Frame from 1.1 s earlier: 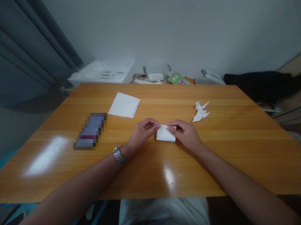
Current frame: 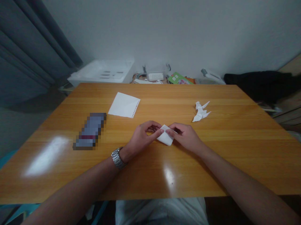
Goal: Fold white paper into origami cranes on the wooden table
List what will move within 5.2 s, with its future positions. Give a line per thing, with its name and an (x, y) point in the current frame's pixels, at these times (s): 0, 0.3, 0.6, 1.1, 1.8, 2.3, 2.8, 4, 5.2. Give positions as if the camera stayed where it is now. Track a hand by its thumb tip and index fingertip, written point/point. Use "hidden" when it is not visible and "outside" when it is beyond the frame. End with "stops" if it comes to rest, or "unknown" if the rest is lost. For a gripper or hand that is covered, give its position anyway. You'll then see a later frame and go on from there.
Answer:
small folded white paper: (166, 136) (166, 134) (165, 137) (166, 130) (167, 130) (167, 129) (167, 129) (161, 137) (164, 132)
left hand: (164, 131)/(162, 129) (162, 129)/(160, 130) (162, 131)/(161, 132) (163, 129)/(161, 126) (162, 126)/(161, 126) (161, 125)/(163, 124) (160, 125)/(163, 125) (161, 128)/(160, 129) (160, 125)/(157, 128)
right hand: (167, 130)/(167, 134) (167, 130)/(168, 132) (167, 132)/(167, 135) (170, 128)/(171, 131) (171, 128)/(172, 131) (170, 127)/(173, 131) (170, 127)/(174, 131) (165, 133)/(167, 136) (170, 128)/(171, 131)

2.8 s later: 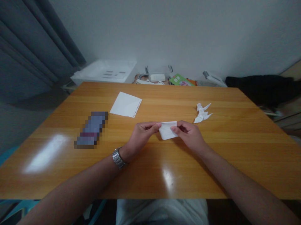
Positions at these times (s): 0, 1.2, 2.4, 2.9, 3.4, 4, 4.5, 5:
small folded white paper: (168, 130) (161, 137) (165, 133) (164, 134) (166, 131) (169, 127) stops
left hand: (161, 125)/(164, 125) (162, 128)/(161, 129) (161, 125)/(157, 129) (160, 124)/(158, 127) (162, 128)/(160, 130) stops
right hand: (171, 128)/(175, 132) (165, 134)/(167, 136) (171, 128)/(172, 132) (170, 130)/(171, 133) (172, 127)/(173, 130) (175, 124)/(175, 127) stops

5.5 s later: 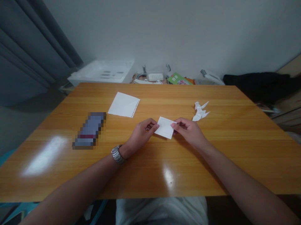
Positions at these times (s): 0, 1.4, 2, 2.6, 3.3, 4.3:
left hand: (159, 126)/(157, 129) (159, 130)/(158, 123) (162, 142)/(163, 129) (160, 139)/(162, 128) (158, 142)/(164, 133) (162, 142)/(166, 132)
right hand: (171, 125)/(172, 127) (172, 123)/(171, 127) (171, 124)/(169, 120) (164, 134)/(162, 122) (164, 134)/(161, 122) (171, 131)/(167, 121)

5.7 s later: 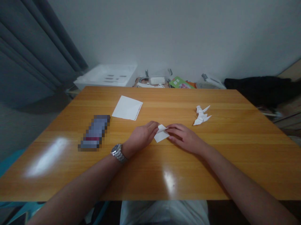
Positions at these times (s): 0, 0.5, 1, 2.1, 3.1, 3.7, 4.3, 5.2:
left hand: (158, 130)/(160, 127) (152, 121)/(152, 124) (160, 137)/(161, 126) (156, 136)/(164, 130) (161, 137)/(161, 129) (162, 139)/(163, 132) (165, 146)/(170, 136) (165, 146)/(170, 138)
right hand: (170, 138)/(165, 133) (168, 142)/(162, 134) (166, 143)/(162, 133) (171, 136)/(166, 130) (172, 136)/(169, 135) (174, 132)/(171, 132) (173, 129)/(173, 129) (172, 128)/(173, 128)

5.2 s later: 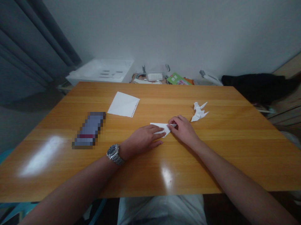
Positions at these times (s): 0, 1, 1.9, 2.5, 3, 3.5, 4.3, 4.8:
small folded white paper: (162, 129) (162, 129) (162, 129) (162, 129) (162, 129) (162, 129) (157, 124) (157, 123)
left hand: (162, 143)/(167, 134) (161, 144)/(166, 137) (162, 147)/(166, 137) (162, 148)/(167, 137) (161, 151)/(168, 137) (161, 149)/(168, 137) (160, 141)/(163, 131) (160, 141)/(164, 131)
right hand: (169, 125)/(170, 125) (168, 125)/(170, 124) (168, 125)/(170, 125) (168, 125)/(170, 125) (168, 125)/(170, 125) (168, 125)/(170, 125) (170, 126)/(167, 121) (168, 137)/(161, 129)

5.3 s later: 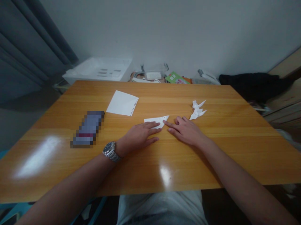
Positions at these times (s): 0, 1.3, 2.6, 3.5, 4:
right hand: (170, 129)/(163, 122) (168, 138)/(161, 126) (171, 125)/(169, 116) stops

